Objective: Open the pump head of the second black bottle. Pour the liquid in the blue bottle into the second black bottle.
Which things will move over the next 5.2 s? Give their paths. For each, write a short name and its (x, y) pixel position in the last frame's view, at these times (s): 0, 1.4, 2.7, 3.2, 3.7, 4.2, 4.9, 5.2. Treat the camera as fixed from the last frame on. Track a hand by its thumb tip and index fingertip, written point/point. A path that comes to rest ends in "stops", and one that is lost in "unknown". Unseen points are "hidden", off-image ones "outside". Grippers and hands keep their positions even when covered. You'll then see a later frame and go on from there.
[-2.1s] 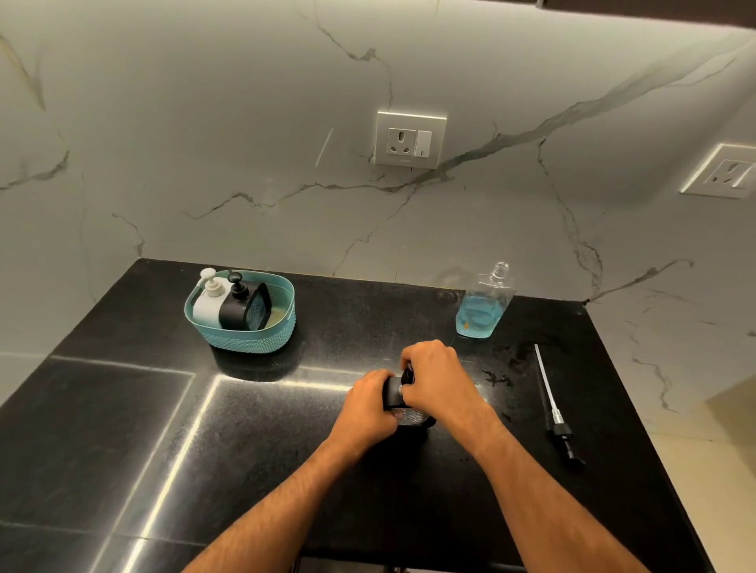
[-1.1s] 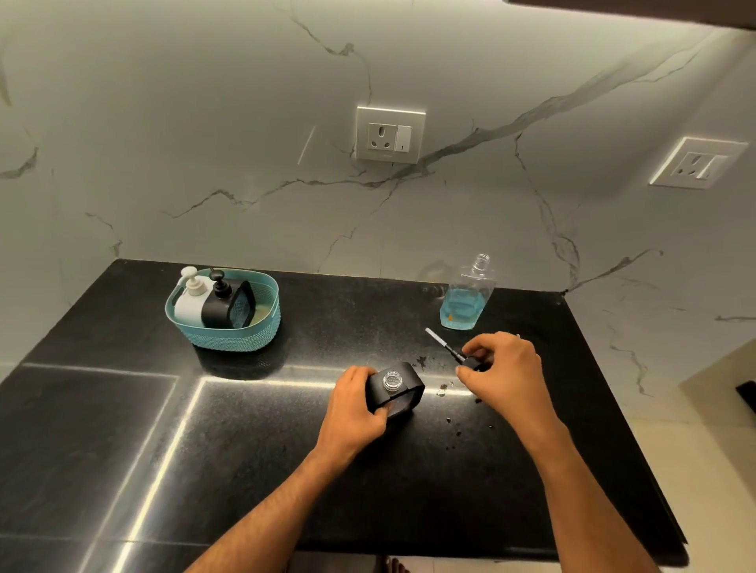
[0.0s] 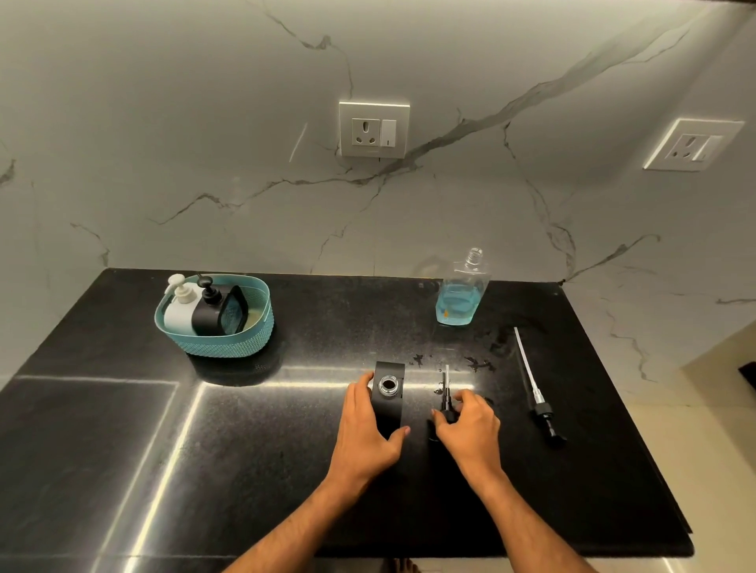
black square dispenser bottle: (387, 397) (382, 364) (389, 376) (392, 383) stops
clear bottle of blue liquid: (462, 292) (461, 288) (451, 345) (475, 358) stops
left hand: (411, 430)/(376, 373) (399, 398)/(375, 330) (411, 415)/(380, 336) (419, 424)/(386, 339) stops
right hand: (432, 412)/(452, 399) (454, 306)/(472, 278) (459, 357)/(471, 323) (473, 375)/(471, 335) stops

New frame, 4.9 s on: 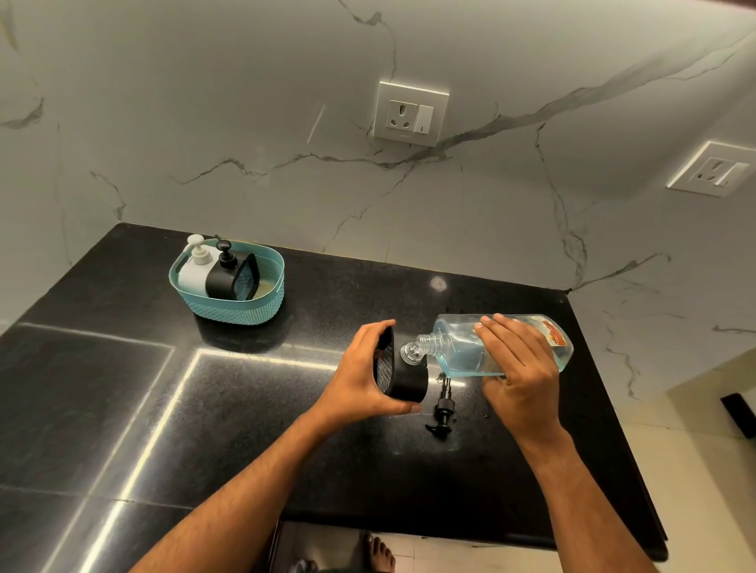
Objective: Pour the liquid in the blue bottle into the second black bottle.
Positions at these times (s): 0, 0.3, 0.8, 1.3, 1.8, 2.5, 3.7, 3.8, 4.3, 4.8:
clear bottle of blue liquid: (493, 345) (493, 345) (495, 345) (494, 343) (493, 343) (492, 342) (494, 343) (494, 342) (489, 346) (465, 348)
right hand: (483, 366)/(484, 325) (483, 365)/(485, 325) (485, 365)/(486, 325) (487, 363)/(486, 324) (487, 364)/(484, 325) (489, 364)/(484, 324) (489, 362)/(485, 323) (489, 362)/(485, 323) (485, 368)/(482, 326) (468, 368)/(477, 328)

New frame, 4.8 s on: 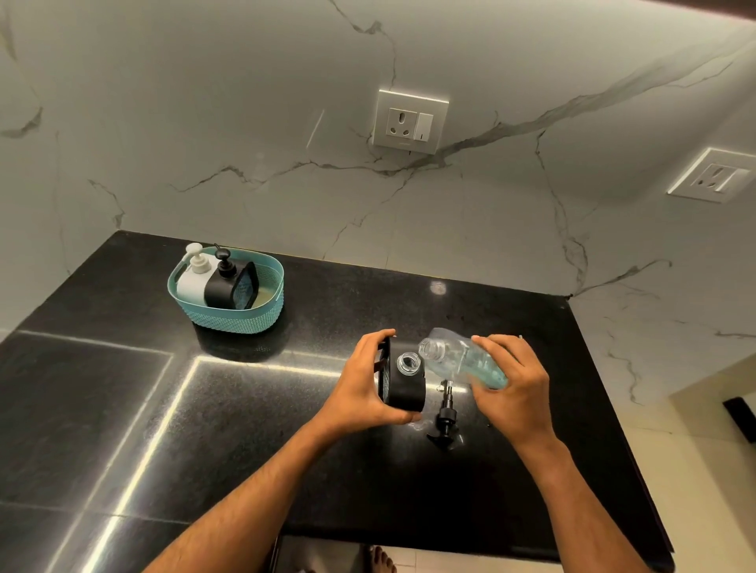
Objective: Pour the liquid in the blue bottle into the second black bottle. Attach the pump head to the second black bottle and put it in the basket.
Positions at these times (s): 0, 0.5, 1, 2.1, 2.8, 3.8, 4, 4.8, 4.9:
black pump head with short tube: (446, 416) (446, 416) (446, 416) (446, 416) (466, 377) (408, 351) (402, 360) (411, 351) (413, 350)
clear bottle of blue liquid: (467, 359) (480, 311) (467, 305) stops
left hand: (420, 415)/(397, 332) (418, 415)/(398, 337) (411, 398)/(394, 327) (414, 400)/(386, 332) (410, 386)/(398, 354) (398, 392)/(397, 360) (402, 393)/(398, 357) (404, 380)/(406, 346) (407, 380)/(408, 346)
right hand: (469, 378)/(479, 338) (473, 326)/(495, 288) (462, 316)/(480, 284) (447, 382)/(466, 387) (452, 387)/(473, 376) (418, 355)/(401, 339) (412, 357)/(395, 349) (405, 374)/(414, 314) (411, 374)/(416, 314)

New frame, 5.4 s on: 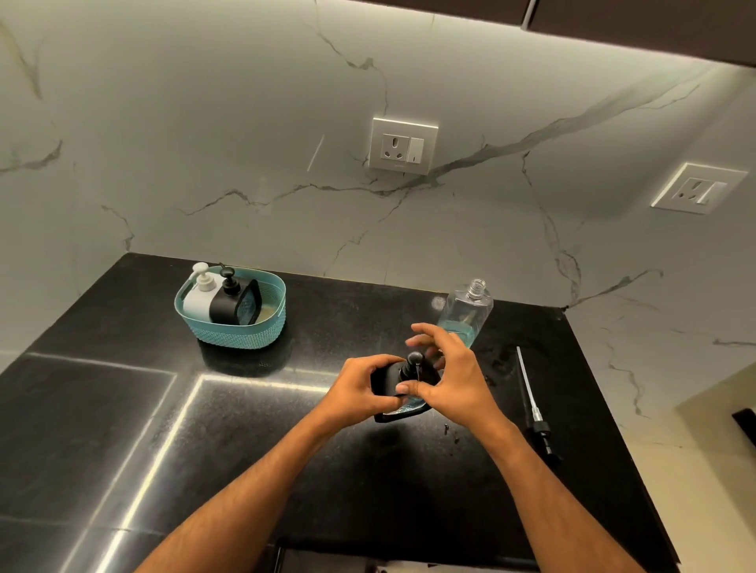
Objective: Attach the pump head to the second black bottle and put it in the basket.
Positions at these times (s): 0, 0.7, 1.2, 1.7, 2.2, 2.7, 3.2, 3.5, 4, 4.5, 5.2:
black square dispenser bottle: (402, 391) (392, 390) (383, 378) (351, 342) (296, 302) (264, 269) (262, 296) (262, 303) (262, 305) (259, 308) (294, 272)
black pump head with short tube: (412, 366) (408, 358) (398, 351) (352, 321) (301, 283) (261, 248) (259, 282) (256, 289) (257, 290) (291, 255) (291, 255)
left hand: (404, 396)/(407, 365) (395, 395)/(399, 361) (386, 386)/(389, 352) (356, 353)/(346, 322) (306, 308)/(287, 280) (271, 272)/(251, 249) (257, 308)/(242, 285) (255, 317)/(247, 296) (256, 321)/(242, 294) (253, 320)/(228, 287) (178, 300)/(185, 295)
right hand: (396, 388)/(413, 325) (387, 376)/(405, 361) (384, 371)/(396, 355) (335, 350)/(368, 310) (271, 317)/(295, 290) (237, 276)/(255, 257) (234, 306)/(252, 284) (236, 307)/(258, 289) (237, 312)/(261, 290) (243, 314)/(273, 275) (273, 309)/(275, 293)

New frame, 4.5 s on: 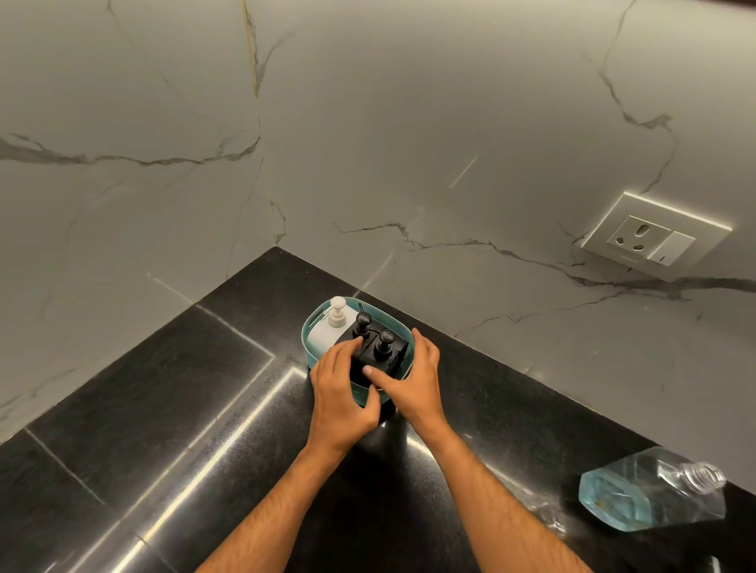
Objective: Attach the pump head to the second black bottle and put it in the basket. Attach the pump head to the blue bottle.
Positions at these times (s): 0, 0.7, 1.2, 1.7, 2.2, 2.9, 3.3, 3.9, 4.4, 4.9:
black square dispenser bottle: (379, 360) (430, 333) stops
clear bottle of blue liquid: (650, 490) (650, 490) (650, 490) (650, 490) (650, 490) (650, 490) (650, 490) (650, 490) (652, 493) (623, 480)
teal plastic basket: (357, 352) (359, 354) (385, 342) (407, 330) stops
left hand: (374, 388)/(360, 339) (306, 326)/(312, 319) (337, 317)/(353, 315) (362, 305)/(373, 301) (359, 301)/(362, 293) (498, 413)/(490, 388) (611, 510)/(591, 471) (658, 515)/(610, 453) (687, 519)/(652, 451) (659, 506)/(626, 441)
right hand: (365, 373)/(408, 333) (395, 373)/(402, 351) (420, 368)/(415, 343) (444, 352)/(437, 333) (456, 336)/(449, 338) (590, 459)/(587, 445) outside outside outside outside

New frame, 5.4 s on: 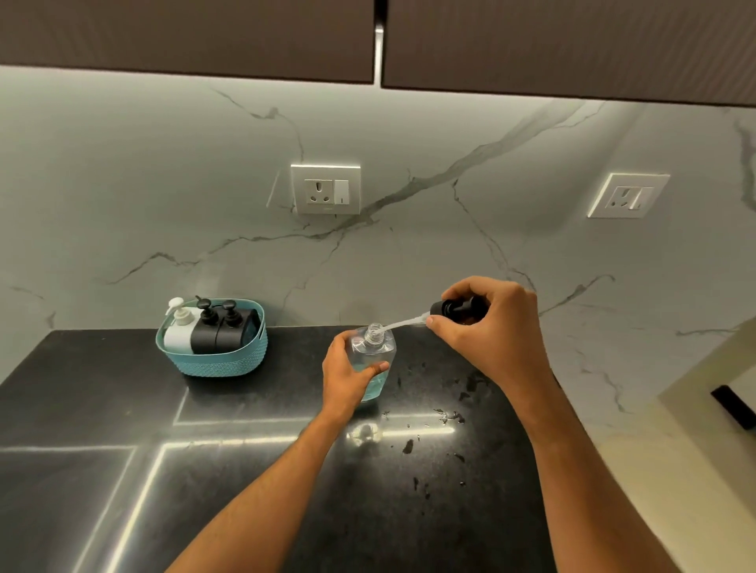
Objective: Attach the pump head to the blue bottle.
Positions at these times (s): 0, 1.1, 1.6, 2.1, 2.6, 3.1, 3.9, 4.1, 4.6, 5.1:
clear bottle of blue liquid: (372, 363) (368, 399) (367, 401) (365, 395) (372, 396) stops
black pump head with long tube: (442, 311) (374, 351) (373, 351) (370, 345) (380, 351) stops
left hand: (388, 368)/(360, 337) (389, 399)/(360, 361) (392, 401)/(361, 361) (387, 395)/(358, 355) (394, 400)/(365, 356) (397, 401)/(367, 357) stops
right hand: (428, 317)/(443, 305) (353, 376)/(378, 323) (363, 372)/(378, 336) (354, 371)/(382, 328) (351, 368)/(386, 350) (366, 373)/(381, 337) (361, 368)/(393, 324) (370, 367)/(392, 323) (367, 364)/(390, 334) (367, 365)/(384, 340)

